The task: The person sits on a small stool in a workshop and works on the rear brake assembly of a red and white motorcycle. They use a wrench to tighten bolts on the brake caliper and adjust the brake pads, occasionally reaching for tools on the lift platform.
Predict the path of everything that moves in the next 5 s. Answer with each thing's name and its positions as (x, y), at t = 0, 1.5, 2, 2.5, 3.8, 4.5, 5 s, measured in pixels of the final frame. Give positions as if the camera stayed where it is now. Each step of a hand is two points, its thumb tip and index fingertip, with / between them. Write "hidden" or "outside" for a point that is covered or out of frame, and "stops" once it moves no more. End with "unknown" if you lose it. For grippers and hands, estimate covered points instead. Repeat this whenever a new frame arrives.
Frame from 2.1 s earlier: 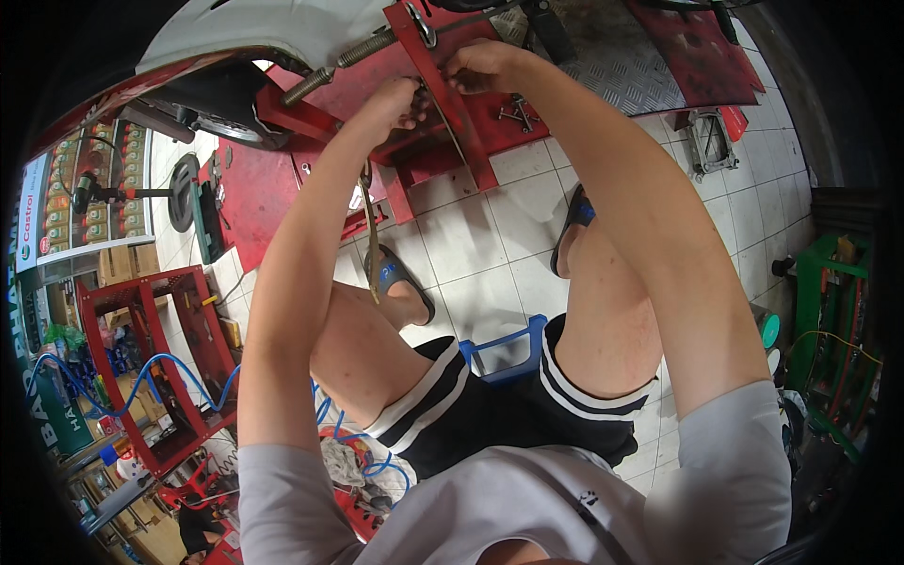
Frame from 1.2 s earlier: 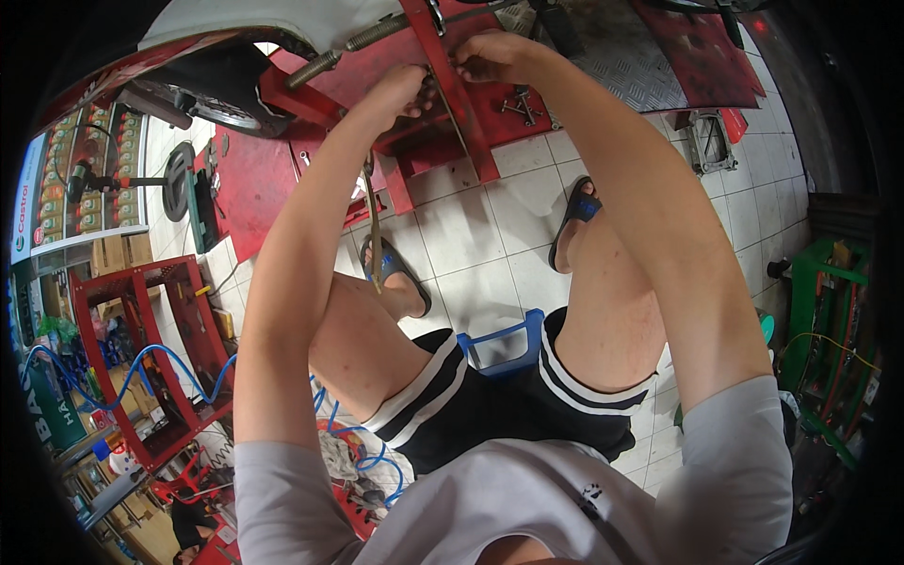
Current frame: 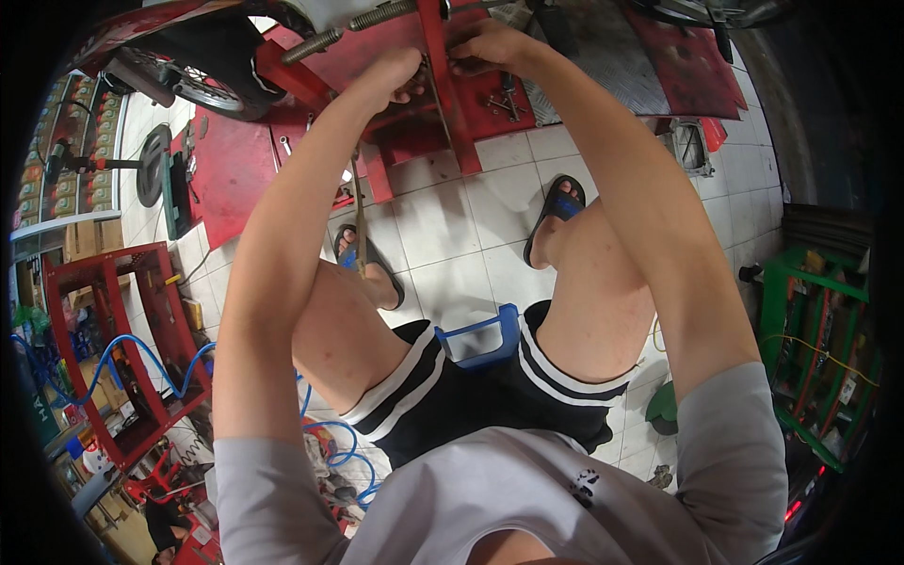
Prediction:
left hand: (416, 59)/(423, 68) (415, 60)/(421, 69) (411, 61)/(419, 71) (439, 58)/(446, 69) (434, 60)/(439, 70) (424, 59)/(429, 68) (425, 57)/(433, 67)
right hand: (448, 54)/(442, 51) (446, 54)/(446, 59) (429, 75)/(426, 46) (436, 64)/(438, 46) stops

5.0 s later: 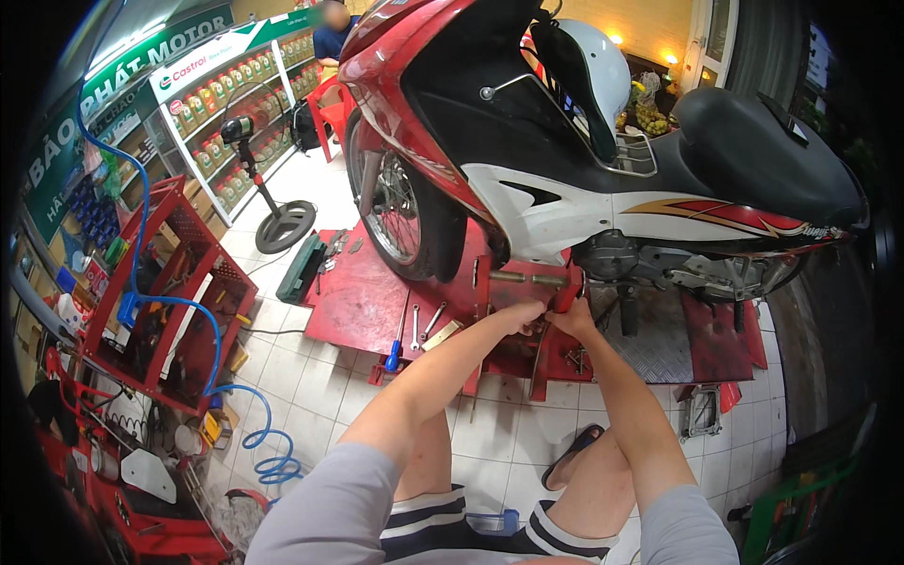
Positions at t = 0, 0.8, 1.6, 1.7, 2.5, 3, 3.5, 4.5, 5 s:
small steel bolt: hidden hidden hidden hidden (536, 315) (529, 309) (523, 312) (559, 350) (574, 366)
left hand: (545, 307)/(547, 316) (548, 311)/(549, 316) (548, 313)/(547, 315) (544, 312)/(543, 315) (536, 305)/(538, 312) (524, 300)/(524, 309) (519, 307)/(520, 316) (563, 369)/(560, 362) (569, 368)/(575, 363)
right hand: (548, 315)/(553, 305) (547, 315)/(553, 304) (551, 324)/(557, 308) (545, 323)/(552, 307) (542, 321)/(549, 307) (540, 318)/(548, 304) (539, 314)/(550, 299) (531, 313)/(536, 293) (532, 306)/(535, 290)

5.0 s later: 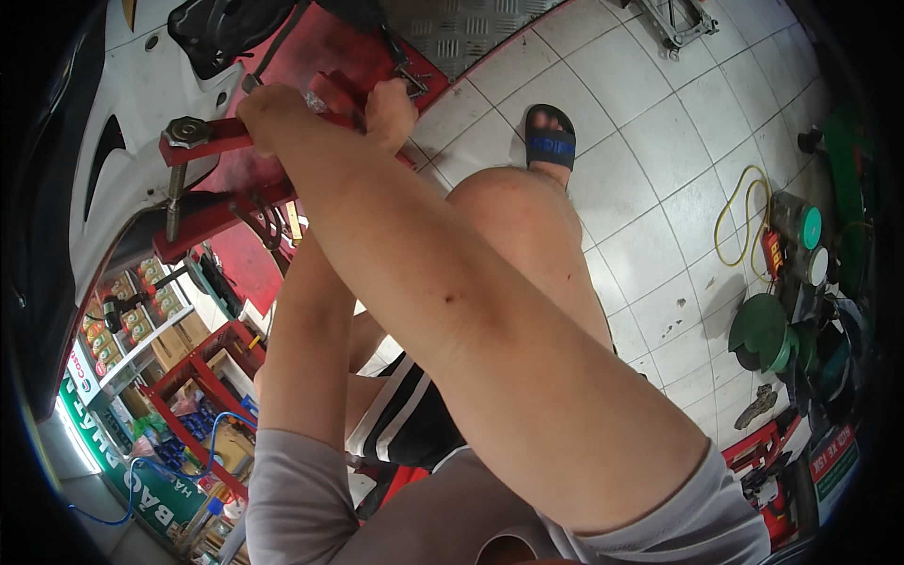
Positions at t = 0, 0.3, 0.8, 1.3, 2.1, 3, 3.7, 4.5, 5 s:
curved brass metal arm: hidden hidden hidden (313, 163) (326, 280) (291, 222) stops
left hand: (409, 99)/(411, 85) (416, 94)/(419, 82) (364, 109)/(341, 104) (358, 145)/(339, 147) (348, 256)/(353, 254) (279, 203)/(276, 202) (224, 253)/(227, 247) outside (168, 493)/(156, 492)
right hand: (265, 138)/(252, 124) (265, 139)/(253, 124) (269, 148)/(260, 117) (289, 129)/(280, 99) (396, 96)/(407, 78) (379, 112)/(385, 91) (231, 365)/(250, 308) unknown

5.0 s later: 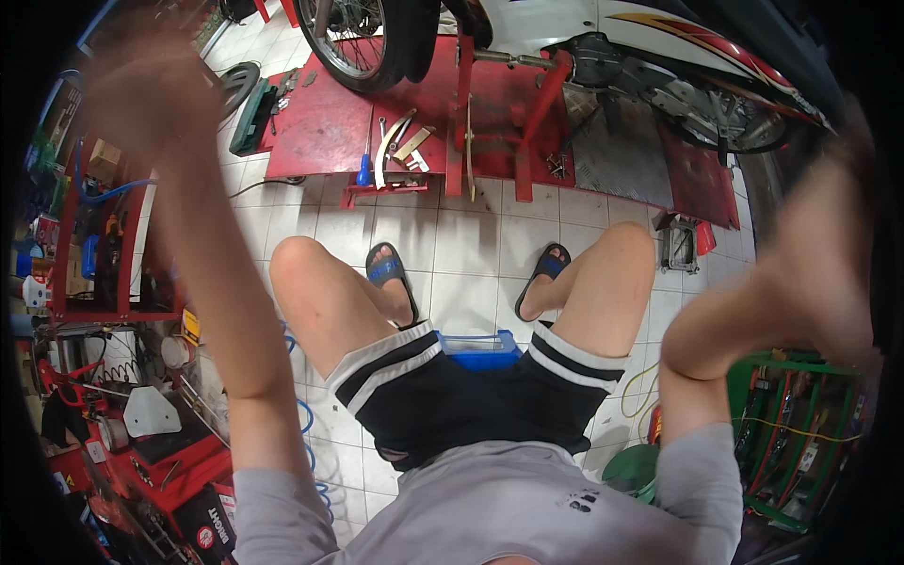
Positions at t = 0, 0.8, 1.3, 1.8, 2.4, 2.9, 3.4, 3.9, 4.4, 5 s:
left hand: (213, 31)/(223, 1) (444, 97)/(442, 97) (445, 100)/(444, 92) (450, 99)/(449, 99) (445, 85)/(445, 106) (444, 79)/(448, 108) (449, 91)/(453, 104) (449, 91)/(457, 105) (445, 88)/(453, 99) (439, 92)/(445, 88)
right hand: (832, 159)/(796, 92) (470, 99)/(468, 98) (463, 122)/(467, 103) (462, 128)/(468, 101) (459, 124)/(470, 100) stops

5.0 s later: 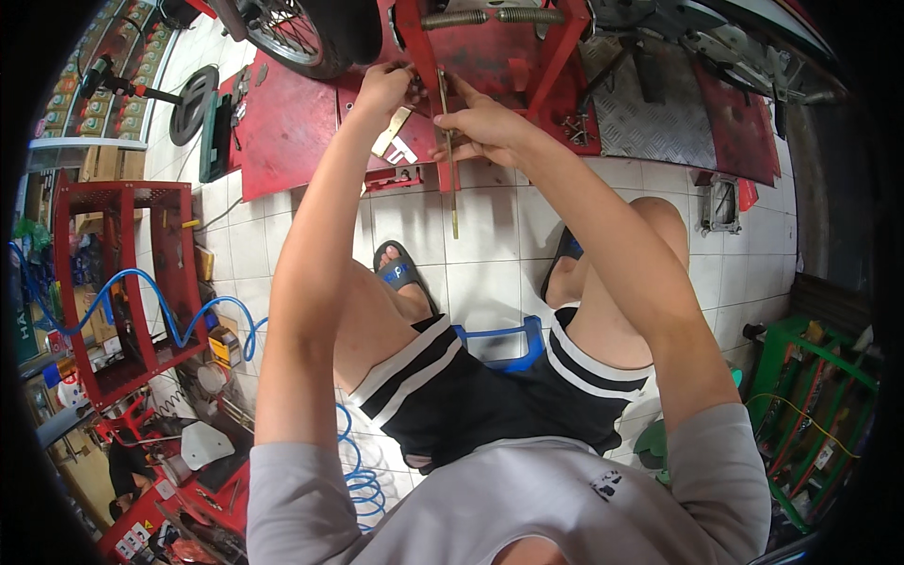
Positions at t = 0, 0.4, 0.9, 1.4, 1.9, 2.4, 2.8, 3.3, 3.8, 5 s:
curved brass arm with end tab: (451, 153) (444, 153) (434, 158) (410, 166) (392, 168) (420, 160) (457, 152) (463, 156) (462, 157) (477, 169)
left hand: (413, 71)/(421, 61) (412, 72)/(424, 84) (406, 73)/(420, 74) (485, 179)/(488, 164) (551, 133)/(543, 126) (385, 117)/(387, 118) (451, 100)/(424, 85) (460, 109)/(422, 80) stops
right hand: (437, 123)/(446, 79) (433, 125)/(445, 79) (430, 127)/(439, 78) (426, 122)/(426, 78) (406, 136)/(425, 83) (425, 121)/(420, 89) (461, 110)/(453, 79) (460, 72)/(460, 71) (465, 71)/(458, 72) (568, 141)/(571, 125)

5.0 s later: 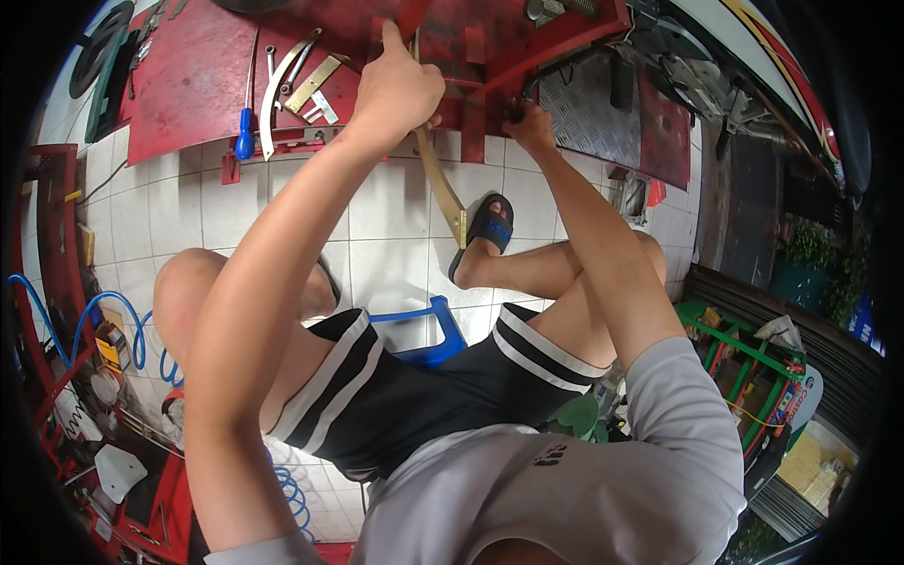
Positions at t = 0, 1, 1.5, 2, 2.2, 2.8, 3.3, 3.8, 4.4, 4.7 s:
curved brass arm with end tab: (427, 141) (424, 146) (425, 147) (424, 147) (425, 147) (416, 153) (403, 129) (394, 115) (396, 98) (397, 98)
left hand: (428, 72)/(383, 33) (425, 75)/(381, 35) (426, 74)/(382, 33) (426, 74)/(382, 33) (427, 74)/(382, 33) (428, 102)/(417, 116) (393, 92)/(389, 98) (369, 45)/(372, 44) (371, 31)/(378, 50) (369, 22)/(379, 48)
right hand: (503, 121)/(509, 105) (498, 120)/(502, 108) (501, 114)/(507, 103) (500, 119)/(502, 111) (509, 113)/(512, 104) (505, 99)/(507, 95) (408, 59)/(385, 77) (380, 121)/(396, 55) (390, 97)/(392, 53) (394, 87)/(391, 59)

